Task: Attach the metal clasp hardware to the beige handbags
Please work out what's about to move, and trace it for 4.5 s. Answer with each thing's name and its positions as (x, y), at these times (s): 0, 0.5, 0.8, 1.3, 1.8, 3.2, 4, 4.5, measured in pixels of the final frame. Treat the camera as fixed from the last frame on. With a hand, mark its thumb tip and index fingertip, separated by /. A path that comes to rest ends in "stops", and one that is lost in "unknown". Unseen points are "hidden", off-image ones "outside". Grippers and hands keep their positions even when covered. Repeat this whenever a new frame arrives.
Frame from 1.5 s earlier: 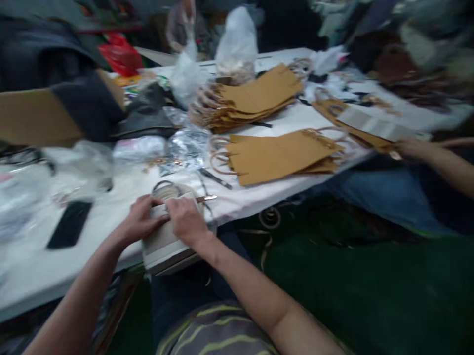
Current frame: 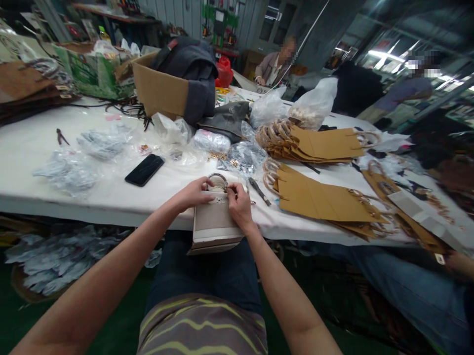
metal clasp plate: (226, 191) (227, 190) (227, 190) (226, 191) (227, 192) (221, 202) stops
left hand: (215, 199)/(213, 187) (215, 197)/(210, 201) (218, 198)/(215, 202) (217, 206)/(217, 198) (216, 207)/(218, 199) (217, 208)/(217, 201) (219, 207)/(218, 201) (222, 206)/(221, 200)
right hand: (230, 189)/(228, 188) (230, 189)/(228, 188) (229, 189)/(227, 189) (229, 190)/(227, 191) (231, 189)/(230, 191) (227, 201)/(222, 203) (230, 208)/(218, 203) (249, 189)/(244, 185)

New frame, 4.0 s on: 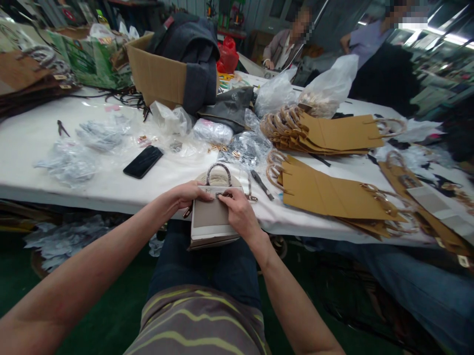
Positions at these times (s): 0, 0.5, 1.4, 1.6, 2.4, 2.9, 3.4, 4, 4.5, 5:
metal pliers: (261, 184) (255, 181) (279, 191) (263, 199) (230, 195) (231, 194) (234, 197) (230, 192) (234, 196) (242, 187)
right hand: (228, 202)/(215, 197) (249, 182)/(243, 179) (279, 167)/(278, 183) (281, 173)/(275, 199) (235, 169)/(237, 194) (239, 167)/(241, 192) (249, 169)/(248, 194) (233, 147)/(241, 169) (247, 177)/(245, 200) (257, 148)/(256, 174)

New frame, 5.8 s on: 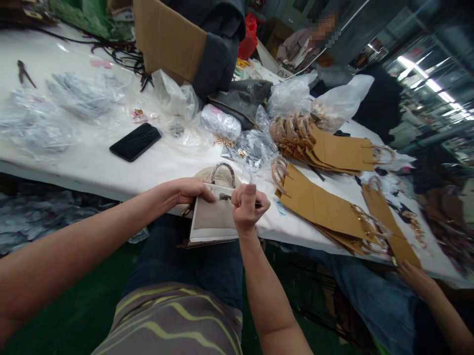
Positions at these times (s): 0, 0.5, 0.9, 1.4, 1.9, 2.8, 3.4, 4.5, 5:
metal pliers: (234, 199) (239, 207) (231, 190) (233, 201) (232, 200) (232, 189) (222, 189) (234, 196) (272, 186)
right hand: (249, 183)/(243, 207) (268, 175)/(255, 201) (237, 140)/(241, 167) (258, 173)/(249, 199) (264, 176)/(251, 201) (262, 146)/(257, 177) (239, 144)/(239, 172) (268, 156)/(258, 184) (263, 157)/(262, 169)

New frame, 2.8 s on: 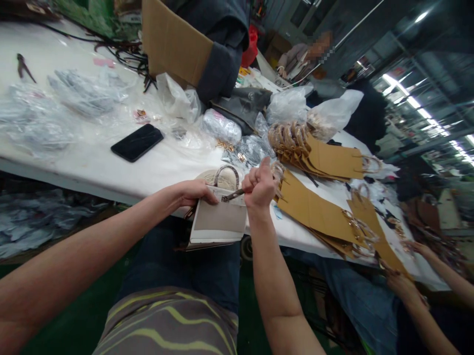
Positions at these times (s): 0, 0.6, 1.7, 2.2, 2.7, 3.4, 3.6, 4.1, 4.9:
beige handbag: (218, 215) (215, 215) (217, 218) (223, 219) (228, 219) (221, 222) (217, 208) (212, 214) (212, 215)
metal pliers: (237, 193) (230, 193) (237, 197) (265, 190) (264, 184) stops
metal clasp plate: (224, 199) (223, 199) (224, 201) (229, 199) (236, 203) (226, 197) (225, 182) (217, 188) (218, 190)
left hand: (219, 205)/(224, 198) (217, 206)/(223, 199) (220, 208)/(223, 199) (224, 206)/(224, 200) (234, 208)/(232, 201) (222, 200)/(219, 194) (222, 186)/(214, 181) (206, 185)/(211, 168) (218, 194)/(223, 184)
right hand: (266, 153)/(258, 182) (244, 150)/(242, 177) (271, 163)/(260, 189) (262, 163)/(261, 174) (255, 211)/(247, 199) (249, 204)/(240, 188) (240, 189)/(236, 179) (241, 184)/(239, 178) (251, 167)/(256, 163)

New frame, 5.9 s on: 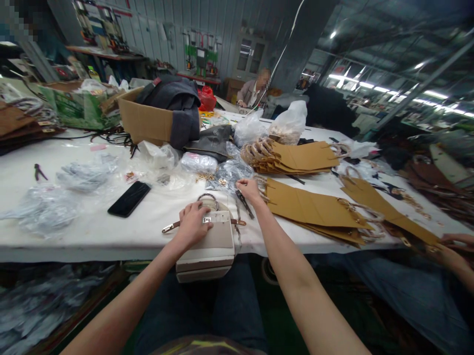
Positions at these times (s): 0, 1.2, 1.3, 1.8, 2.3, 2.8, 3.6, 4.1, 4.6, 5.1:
beige handbag: (207, 244) (204, 241) (204, 241) (204, 240) (203, 246) (202, 246) (198, 247) stops
small metal hardware piece: (237, 183) (217, 234) (217, 235) hidden hidden hidden hidden hidden hidden hidden
left hand: (209, 223)/(211, 212) (189, 218)/(189, 218) (189, 222)/(185, 222) (191, 224)/(191, 220) (190, 227)/(188, 227) (190, 222)/(191, 223) (192, 225)/(187, 226) (191, 225)/(185, 227) stops
right hand: (238, 184)/(236, 185) (222, 218)/(217, 217) (223, 218)/(218, 216) (223, 219)/(219, 217) (190, 229)/(190, 220) (190, 225)/(192, 221) (190, 225)/(191, 224) (193, 221)/(188, 220) (188, 221)/(188, 219) (190, 227)/(188, 219)

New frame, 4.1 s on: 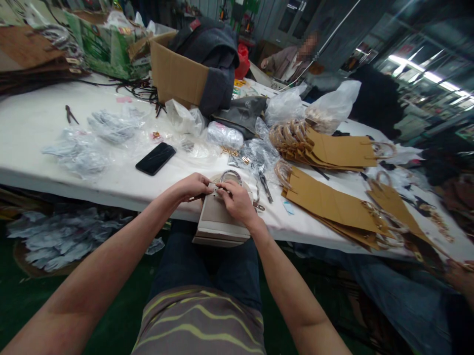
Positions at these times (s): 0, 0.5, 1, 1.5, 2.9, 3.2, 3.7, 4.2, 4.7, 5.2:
metal pliers: (264, 185) (264, 185) (264, 185) (264, 185) (225, 191) (217, 192) (213, 191) (210, 191) (218, 190) (222, 191)
right hand: (219, 190)/(214, 188) (214, 190)/(213, 188) (215, 196)/(213, 188) (236, 183)/(234, 179) (234, 160)/(229, 186) (230, 164)/(226, 189) (230, 165)/(228, 190) (223, 166)/(221, 190) (237, 160)/(235, 185) (235, 150)/(234, 174)

